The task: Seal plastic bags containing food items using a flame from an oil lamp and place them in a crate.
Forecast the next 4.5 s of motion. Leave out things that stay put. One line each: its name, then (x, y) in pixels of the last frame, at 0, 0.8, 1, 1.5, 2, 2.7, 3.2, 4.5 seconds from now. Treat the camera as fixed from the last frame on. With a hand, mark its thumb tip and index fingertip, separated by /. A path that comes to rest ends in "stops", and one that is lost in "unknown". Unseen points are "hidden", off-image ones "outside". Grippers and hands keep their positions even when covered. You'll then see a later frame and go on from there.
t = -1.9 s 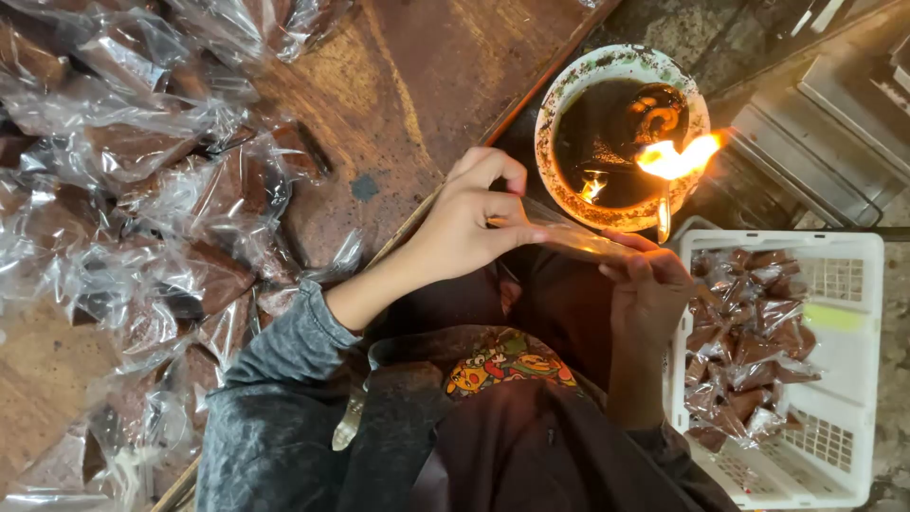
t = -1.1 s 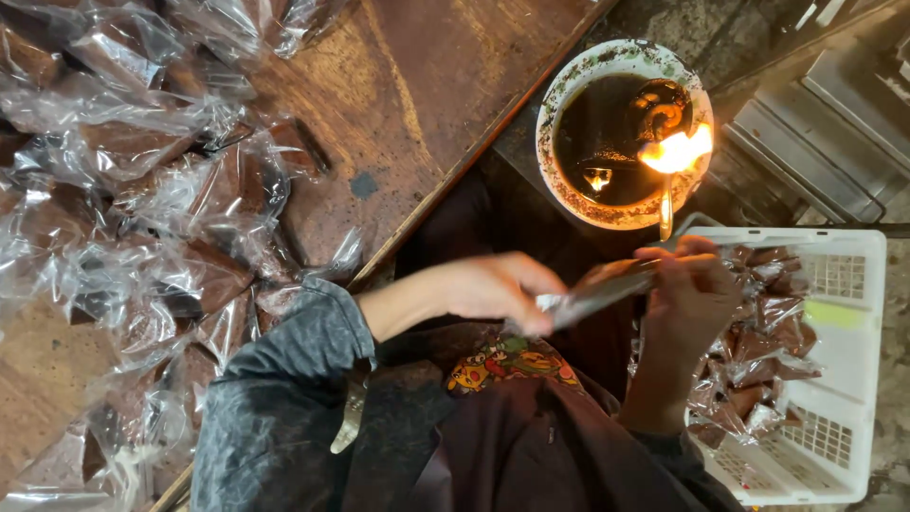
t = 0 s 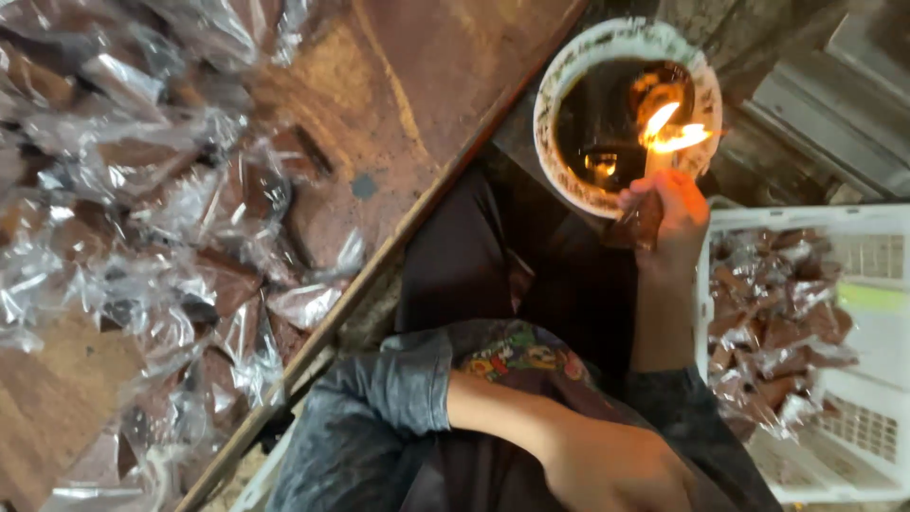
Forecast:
clear bag of brown food: (644, 206) (613, 261) (580, 211) (716, 252) hidden hidden hidden hidden
clear bag of brown food: hidden hidden hidden hidden hidden (244, 86) (523, 257) (546, 226)
right hand: (666, 179)/(659, 179) (631, 231)/(627, 243) (593, 231)/(602, 255) (733, 238)/(745, 234) (807, 272)/(861, 261) (573, 257)/(567, 246) (493, 281)/(535, 209) (585, 262)/(584, 245)

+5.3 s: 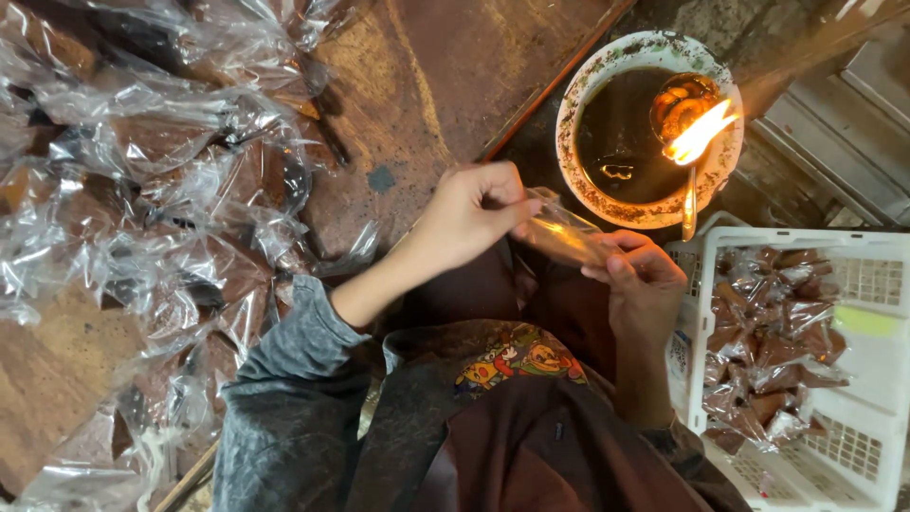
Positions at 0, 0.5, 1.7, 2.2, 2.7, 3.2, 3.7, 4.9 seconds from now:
clear bag of brown food: (564, 236) (575, 240) (638, 259) (656, 216) (575, 234) (662, 254) hidden hidden
clear bag of brown food: (263, 68) (263, 68) (263, 68) (263, 68) (263, 68) (263, 68) (253, 74) (518, 255)
left hand: (533, 204)/(515, 209) (556, 242)/(518, 235) (569, 368)/(611, 340) (575, 351)/(587, 334) (538, 189)/(569, 198) (559, 226)/(581, 205) (283, 100)/(268, 70) (512, 225)/(521, 164)
right hand: (614, 253)/(616, 268) (594, 271)/(623, 256) (669, 229)/(639, 236) (679, 187)/(710, 179) (591, 254)/(648, 230) (655, 263)/(725, 238) (799, 293)/(842, 283) (539, 297)/(547, 249)

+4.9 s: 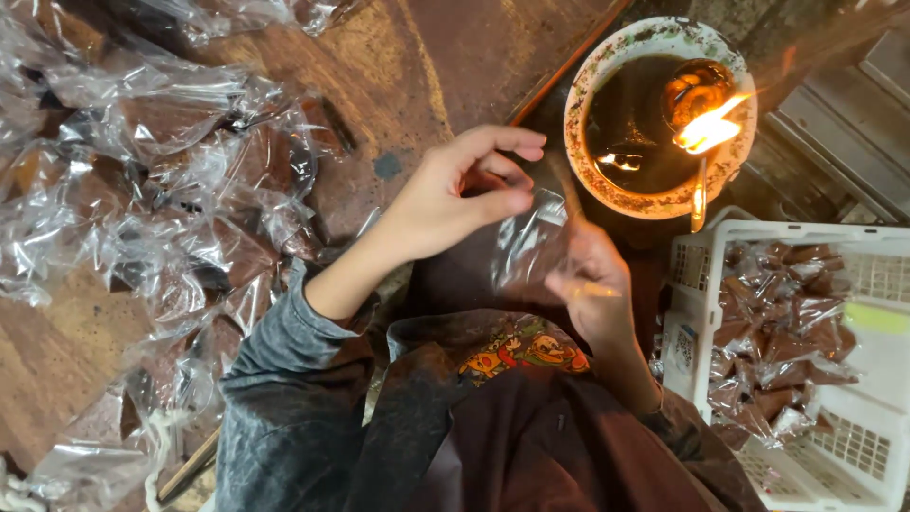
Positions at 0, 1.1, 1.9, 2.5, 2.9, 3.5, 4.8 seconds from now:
clear bag of brown food: (537, 235) (588, 195) (576, 232) (552, 237) (558, 251) (567, 228) (555, 232)
left hand: (526, 209)/(537, 146) (571, 258)/(545, 243) (545, 229)/(532, 240) (541, 212)/(530, 203) (553, 243)/(540, 225) (557, 213)/(535, 214) (565, 216)/(541, 228)
right hand: (548, 285)/(559, 237) (617, 220)/(603, 208) (594, 255)/(585, 245) (542, 271)/(586, 213) (555, 274)/(585, 223) (587, 256)/(599, 254) (578, 255)/(576, 250)

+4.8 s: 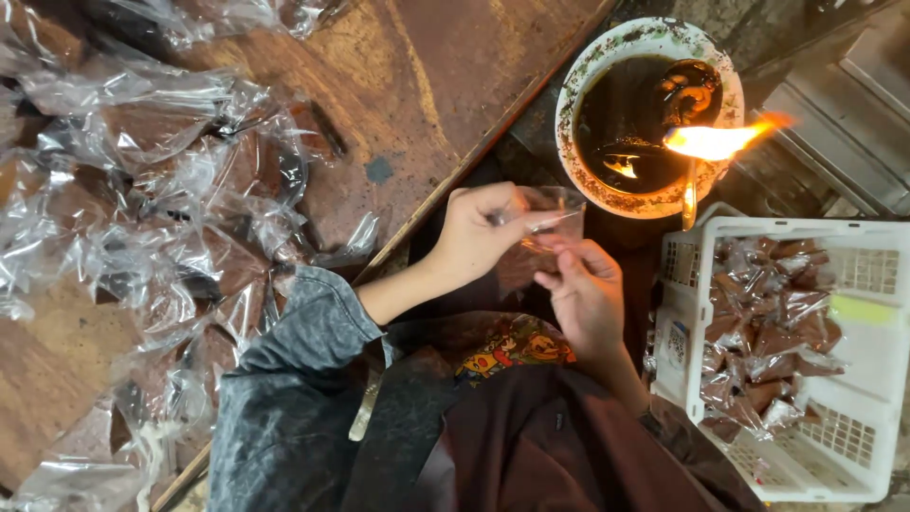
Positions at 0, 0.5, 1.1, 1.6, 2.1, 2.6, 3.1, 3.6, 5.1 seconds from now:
clear bag of brown food: (540, 235) (557, 229) (581, 246) (571, 300) (646, 219) (648, 219) (562, 225) (587, 235) hidden
clear bag of brown food: (313, 132) (313, 132) (313, 132) (313, 132) (313, 132) (313, 132) (313, 132) (313, 132) (478, 194)
left hand: (550, 217)/(527, 231) (538, 202)/(541, 207) (545, 230)/(503, 241) (559, 344)/(570, 331) (570, 315)/(588, 289) (573, 333)/(585, 315) (539, 182)/(562, 187) (558, 259)/(581, 247) (436, 159)/(444, 100)
right hand: (567, 255)/(564, 249) (605, 242)/(601, 257) (615, 260)/(639, 265) (583, 270)/(583, 253) (679, 199)/(669, 195) (697, 169)/(724, 179) (589, 244)/(661, 221) (602, 250)/(621, 186) (570, 271)/(566, 250)

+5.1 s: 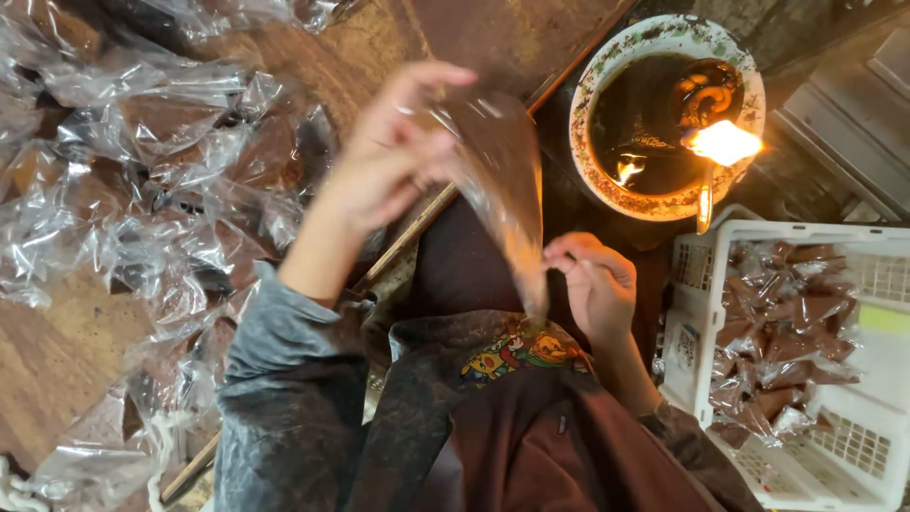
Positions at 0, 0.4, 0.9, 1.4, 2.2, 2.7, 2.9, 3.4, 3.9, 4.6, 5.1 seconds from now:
clear bag of brown food: (498, 185) (546, 258) (553, 237) (599, 233) (599, 301) (621, 261) (683, 220) (671, 208) (575, 225) (843, 301) hidden
left hand: (457, 148)/(468, 87) (543, 243)/(534, 200) (537, 191)/(522, 198) (552, 232)/(531, 229) (556, 352)/(567, 342) (579, 317)/(607, 290) (580, 315)/(597, 301) (583, 311)/(587, 307) (547, 190)/(574, 180) (377, 120)/(368, 88) (250, 45)/(234, 45)
right hand: (587, 268)/(584, 247) (568, 263)/(600, 206) (582, 260)/(603, 234) (631, 253)/(653, 243) (646, 245)/(666, 253) (661, 237)/(629, 240) (699, 194)/(708, 192) (683, 199)/(721, 189) (595, 247)/(625, 257) (837, 312)/(906, 313) (709, 259)/(727, 238)

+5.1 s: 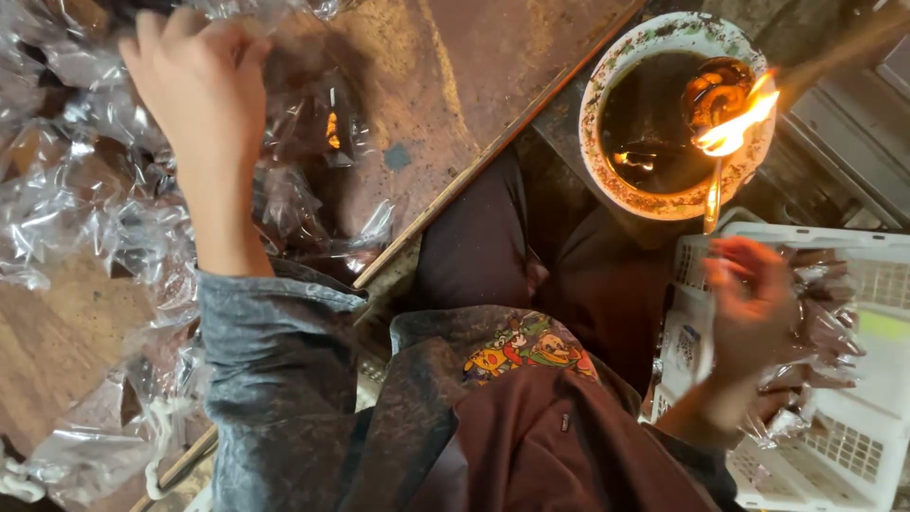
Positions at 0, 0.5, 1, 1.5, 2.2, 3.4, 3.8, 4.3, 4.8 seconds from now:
clear bag of brown food: hidden (461, 176) (536, 251) (569, 233) (602, 249) (579, 311) (692, 225) (635, 276) (597, 236)
left hand: (267, 37)/(251, 37) (484, 147)/(484, 164) (556, 250)/(551, 165) (550, 206)/(519, 220) (565, 246)/(534, 242) (585, 343)/(608, 312) (587, 343)/(607, 326) (587, 251)/(597, 282) (563, 216)/(574, 217)
right hand: (717, 264)/(736, 245) (517, 273)/(548, 201) (548, 277)/(564, 245) (618, 251)/(616, 253) (616, 273)/(638, 273) (610, 276)/(593, 268) (730, 194)/(722, 207) (693, 255)/(674, 268) (588, 234)/(619, 263)

